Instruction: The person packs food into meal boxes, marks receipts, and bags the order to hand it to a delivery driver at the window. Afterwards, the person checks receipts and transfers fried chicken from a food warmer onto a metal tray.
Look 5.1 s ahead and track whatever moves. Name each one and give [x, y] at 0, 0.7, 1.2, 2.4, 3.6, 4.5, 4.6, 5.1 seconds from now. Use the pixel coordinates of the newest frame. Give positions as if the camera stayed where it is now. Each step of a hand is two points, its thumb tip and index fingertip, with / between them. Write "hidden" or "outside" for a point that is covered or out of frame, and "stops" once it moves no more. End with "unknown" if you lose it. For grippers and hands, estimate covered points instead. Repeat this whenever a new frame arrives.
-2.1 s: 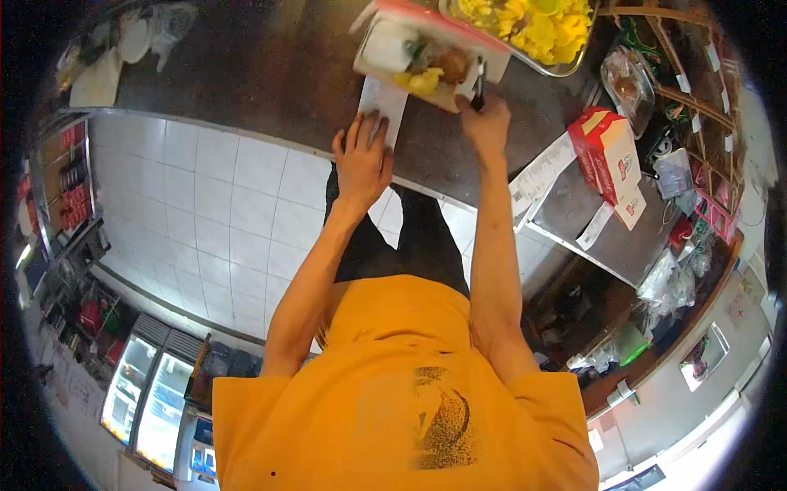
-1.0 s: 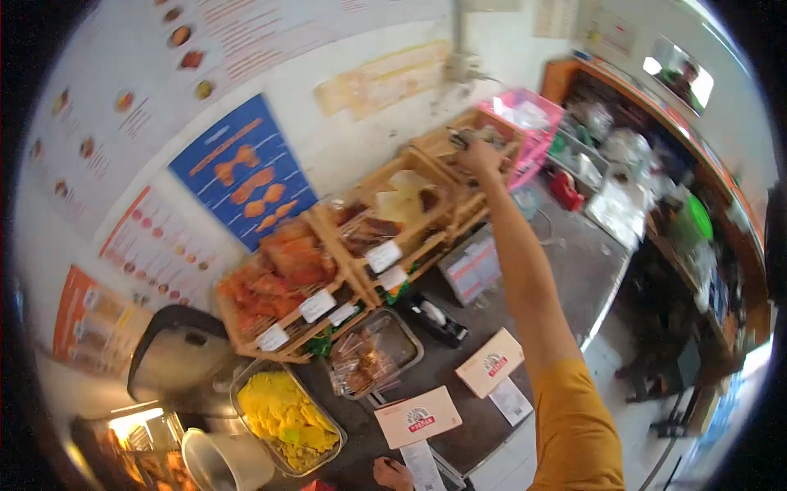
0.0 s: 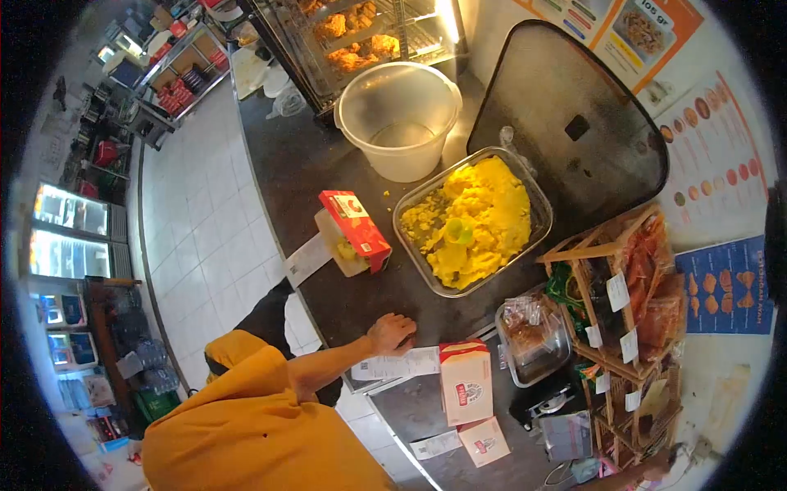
white wrapped rice portion: hidden hidden [347, 214] [220, 53] outside hidden hidden hidden
left hand: [409, 341]/[409, 332] [285, 321]/[288, 315] [186, 228]/[188, 227] [180, 91]/[181, 90] outside outside outside outside
right hand: [669, 419]/[675, 418] [323, 241]/[340, 222] [324, 214]/[347, 194] [217, 40]/[221, 44] outside outside outside outside/[216, 1]

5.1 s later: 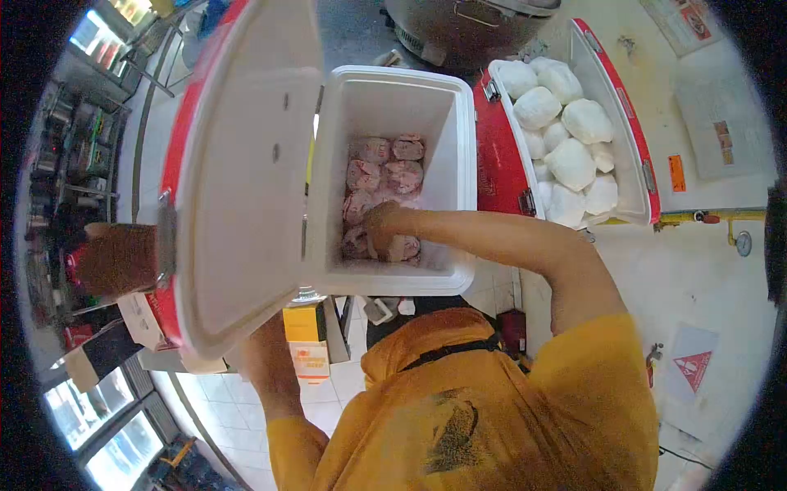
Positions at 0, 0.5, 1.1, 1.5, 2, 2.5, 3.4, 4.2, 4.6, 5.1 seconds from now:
black pen: hidden [563, 308] outside outside outside outside outside outside outside outside
red cooler lid: [242, 178] [373, 172] hidden hidden hidden hidden hidden hidden hidden hidden
tan wrapped rice portion: [384, 244] [527, 347] outside outside outside outside hidden hidden hidden hidden
left hand: [265, 164]/[259, 143] [314, 125]/[308, 95] outside outside outside outside outside outside stops
right hand: [388, 258]/[381, 238] [514, 352]/[531, 280] outside outside outside outside outside outside outside outside

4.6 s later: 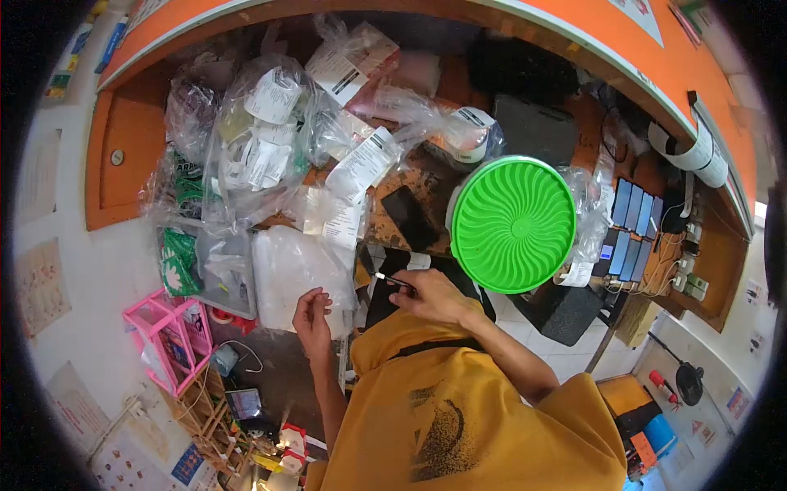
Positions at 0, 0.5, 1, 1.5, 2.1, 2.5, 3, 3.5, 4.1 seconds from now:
black pen: [393, 281] [379, 249] [409, 229] [508, 81] [437, 156] [459, 164] [456, 162] hidden hidden
receipt attached to bagged cup: [471, 126] [471, 126] [471, 126] [471, 126] [464, 127] [451, 149] [452, 147] stops
left hand: [318, 296]/[321, 291] [324, 274]/[325, 267] [334, 238]/[335, 235] [323, 234]/[325, 227] [431, 137]/[449, 140] [432, 157]/[427, 155] [433, 159]/[428, 154] [375, 210]/[367, 194] [303, 245]/[303, 234]
right hand: [395, 298]/[394, 281] [382, 269]/[380, 245] [414, 251]/[412, 227] [503, 102]/[501, 88] [449, 170]/[457, 153] [474, 178]/[474, 158] [473, 178]/[474, 159] [386, 57]/[385, 43] [345, 58]/[355, 55]

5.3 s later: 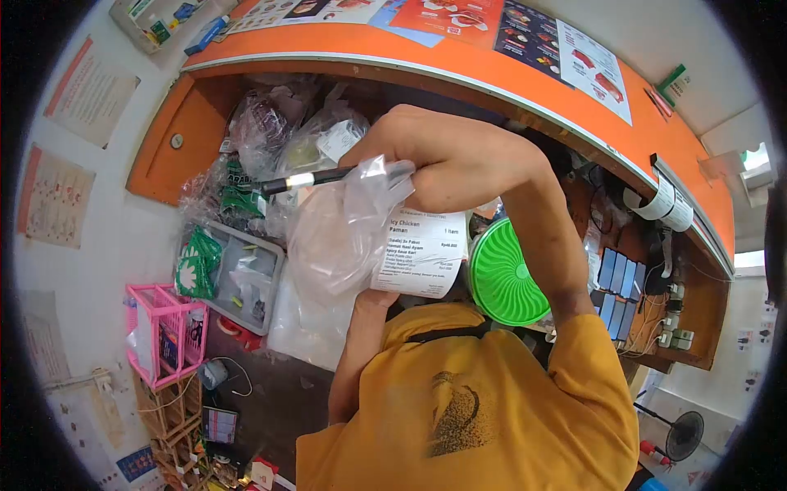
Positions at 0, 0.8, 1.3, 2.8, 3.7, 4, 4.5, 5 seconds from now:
black pen: [305, 180] [307, 177] outside outside [686, 279] [515, 441] hidden hidden
bagged red and white meal box with receipt: [375, 243] [365, 227] outside outside outside stops
long printed receipt: hidden hidden hidden hidden hidden hidden [691, 313] [683, 293]
right hand: [397, 196]/[360, 187] [389, 185]/[362, 182] outside outside [663, 274]/[655, 269] [503, 433]/[500, 432] [601, 371]/[598, 368] [664, 294]/[663, 283]

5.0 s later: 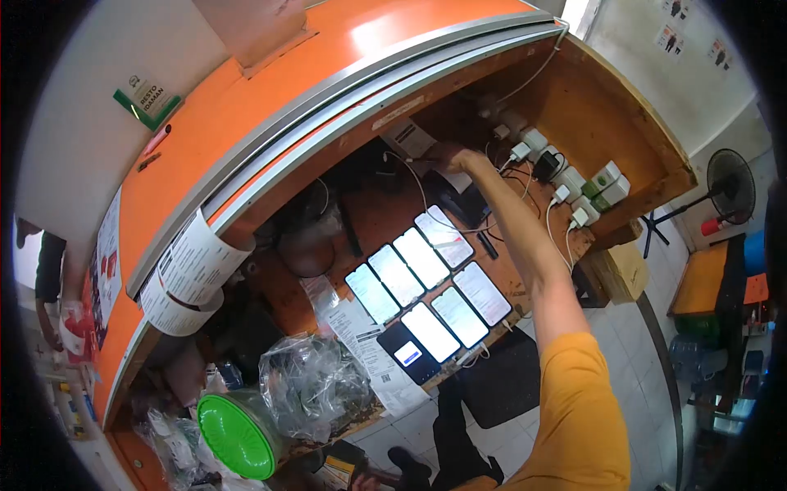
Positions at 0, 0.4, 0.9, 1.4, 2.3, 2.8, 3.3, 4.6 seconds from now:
black pen: hidden hidden hidden [403, 477] outside outside outside hidden
long printed receipt: [422, 147] [426, 140] [459, 177] outside outside hidden outside [342, 437]
left hand: [371, 484]/[366, 474] outside/[383, 486] outside/[388, 488] [400, 474]/[356, 439] outside outside outside [357, 435]/[355, 431]
right hand: [439, 166]/[425, 159] [464, 161]/[451, 152] [498, 203]/[496, 202] [423, 478]/[413, 465] outside outside outside [414, 339]/[403, 315]

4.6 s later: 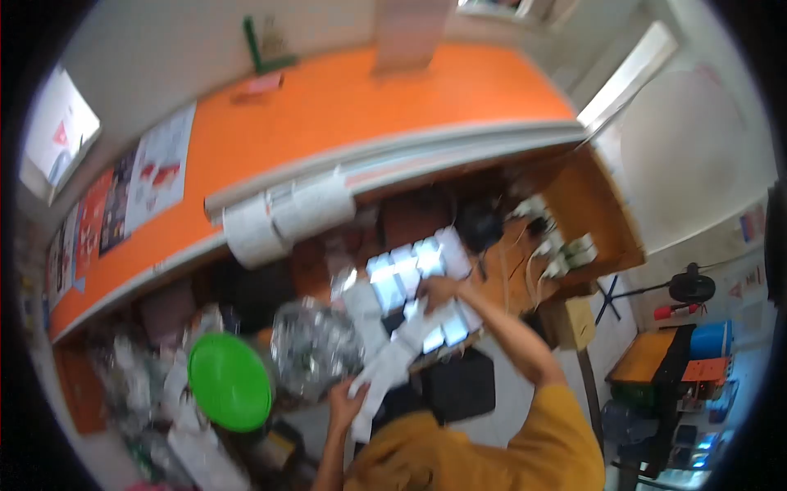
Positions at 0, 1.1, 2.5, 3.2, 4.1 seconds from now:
black pen: hidden hidden hidden [288, 436] [350, 447]
long printed receipt: [393, 362] [363, 342] [369, 346] [312, 468] [287, 481]
left hand: [368, 384]/[364, 382] [370, 383]/[366, 391] [383, 400]/[374, 395] [304, 466]/[290, 456] [226, 487]/[205, 455]
right hand: [425, 317]/[418, 299] [352, 293]/[348, 285] [366, 290]/[357, 284] [303, 457]/[292, 444] [357, 476]/[346, 460]

